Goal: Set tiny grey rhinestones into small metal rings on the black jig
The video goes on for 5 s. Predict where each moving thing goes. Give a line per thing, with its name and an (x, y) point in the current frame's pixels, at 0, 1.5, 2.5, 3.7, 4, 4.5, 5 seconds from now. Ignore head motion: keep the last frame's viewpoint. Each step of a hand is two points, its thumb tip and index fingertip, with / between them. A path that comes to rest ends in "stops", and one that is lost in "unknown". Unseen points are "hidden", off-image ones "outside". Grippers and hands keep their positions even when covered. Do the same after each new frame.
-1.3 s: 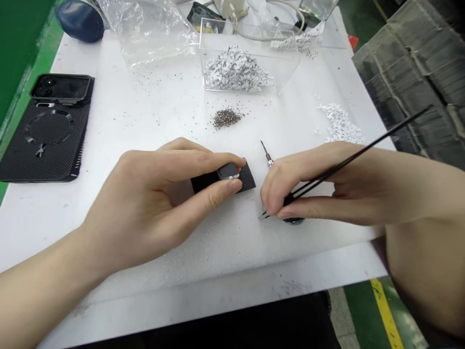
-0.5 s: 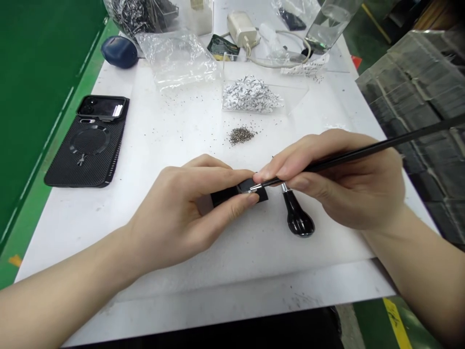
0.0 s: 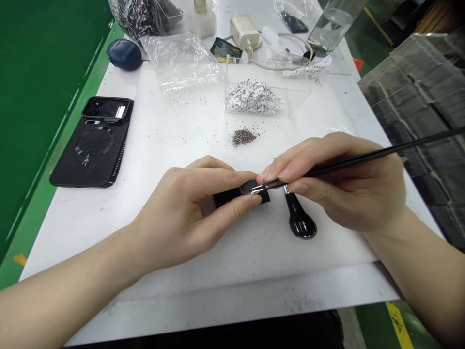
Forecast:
black tweezers: (359, 159) (346, 151) (316, 138) (358, 157) (358, 158) (356, 157) (354, 172)
left hand: (257, 200)/(278, 198) (257, 200)/(274, 199) (256, 198)/(274, 185) (258, 200)/(277, 197) stops
right hand: (279, 190)/(285, 182) (277, 187)/(281, 180) (265, 146)/(255, 140) (287, 190)/(283, 184) (290, 192)/(283, 186) (286, 190)/(287, 187) (288, 197)/(281, 197)

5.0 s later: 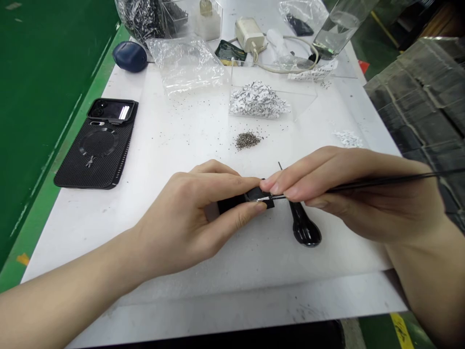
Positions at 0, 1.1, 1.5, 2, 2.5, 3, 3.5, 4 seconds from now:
black tweezers: (367, 183) (323, 143) (322, 146) (366, 171) (368, 180) (368, 177) hidden (317, 168)
left hand: (264, 206)/(282, 203) (261, 204)/(284, 195) (260, 203)/(286, 193) (261, 204)/(279, 194) (264, 205)/(281, 202) (263, 206)/(280, 201) (261, 204)/(276, 192) (263, 206)/(272, 193)
right hand: (295, 205)/(288, 206) (267, 152)/(259, 145) (269, 152)/(259, 145) (294, 201)/(294, 191) (293, 207)/(289, 205) (292, 203)/(288, 203) (372, 149)/(388, 139) (313, 155)/(296, 152)

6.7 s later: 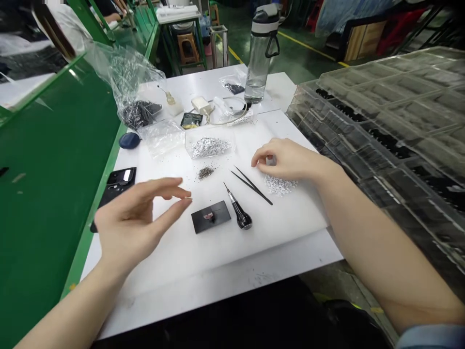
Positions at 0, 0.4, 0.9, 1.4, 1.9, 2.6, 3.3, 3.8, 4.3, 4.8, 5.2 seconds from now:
black tweezers: (253, 187) (253, 187) (253, 187) (253, 187) (253, 187) (253, 187) (253, 187) (253, 187) (254, 189) (235, 163) (240, 182)
black rectangular jig: (211, 217) (211, 217) (211, 217) (211, 216) (207, 211) (208, 212) (207, 213) (210, 216) (188, 186) (179, 184) (181, 184)
left hand: (185, 200)/(185, 183) (195, 135)/(191, 117) (201, 169)/(191, 176) (219, 226)/(226, 204) (219, 216)/(225, 213) (220, 212)/(223, 216) (216, 217)/(228, 218) (219, 222)/(231, 216) (177, 172)/(185, 170) (162, 167)/(177, 167) (165, 168)/(177, 168)
right hand: (264, 167)/(254, 170) (262, 169)/(257, 169) (268, 169)/(264, 172) (252, 166)/(242, 168) (214, 207)/(206, 215) (214, 211)/(212, 203) (220, 212)/(222, 213) (219, 207)/(232, 201) (247, 182)/(234, 170) (215, 175)/(219, 177) (216, 198)/(208, 197)

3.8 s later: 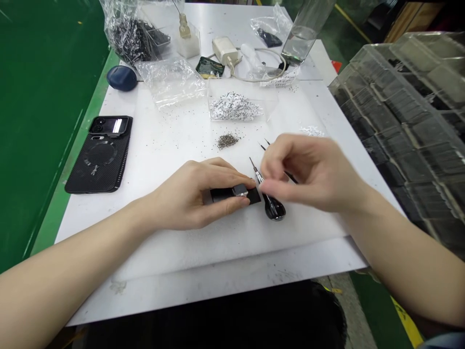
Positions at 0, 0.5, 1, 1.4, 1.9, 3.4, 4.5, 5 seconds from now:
black tweezers: (280, 165) (286, 171) (300, 123) (286, 155) (288, 158) (297, 157) (297, 152) (300, 149)
black rectangular jig: (235, 195) (215, 149) (202, 143) (204, 145) (209, 151) (234, 184) stops
left hand: (247, 205)/(267, 200) (201, 124)/(217, 123) (180, 110)/(204, 114) (181, 115)/(204, 116) (189, 118)/(210, 125) (242, 187)/(256, 190) stops
right hand: (256, 186)/(280, 181) (277, 160)/(263, 143) (256, 139)/(259, 144) (244, 173)/(236, 170) (244, 176)/(238, 177) (258, 183)/(252, 178) (258, 176)/(253, 172) (258, 174)/(256, 168)

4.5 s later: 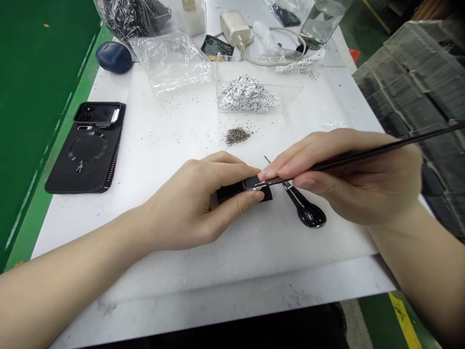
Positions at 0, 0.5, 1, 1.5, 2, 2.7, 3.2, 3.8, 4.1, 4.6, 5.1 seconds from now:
black tweezers: (356, 156) (359, 151) (361, 148) (344, 114) (394, 93) (362, 140) (355, 141) (358, 146) (357, 146) (355, 143) (357, 142)
left hand: (259, 195)/(272, 199) (259, 193)/(275, 196) (259, 194)/(275, 197) (257, 196)/(273, 184) (257, 196)/(274, 184) (255, 194)/(270, 190) (258, 195)/(263, 201) (258, 194)/(265, 199) (258, 195)/(261, 203) (258, 194)/(265, 199) (257, 195)/(263, 202)
right hand: (281, 183)/(278, 179) (280, 181)/(282, 175) (284, 178)/(286, 168) (282, 139)/(278, 142) (303, 124)/(301, 126) (290, 178)/(287, 175) (285, 177)/(282, 172) (281, 180)/(277, 175) (282, 180)/(279, 175) (282, 180)/(280, 175) (282, 178)/(282, 170)

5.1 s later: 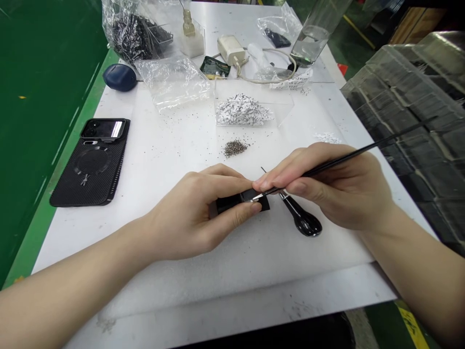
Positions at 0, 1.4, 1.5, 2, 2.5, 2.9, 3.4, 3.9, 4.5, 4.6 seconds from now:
black tweezers: (340, 160) (303, 146) (304, 147) (303, 147) (307, 145) (305, 146) stops
left hand: (255, 207)/(261, 213) (257, 205)/(283, 190) (256, 204)/(280, 188) (253, 206)/(275, 192) (257, 206)/(279, 188) (257, 204)/(276, 191) (258, 204)/(274, 192) (257, 204)/(274, 193) (257, 205)/(270, 196) (257, 203)/(270, 195)
right hand: (278, 191)/(276, 185) (257, 154)/(252, 147) (259, 154)/(251, 148) (258, 156)/(251, 147) (259, 154)/(254, 148) (258, 156)/(251, 149) (257, 155)/(251, 149) (259, 158)/(252, 150) stops

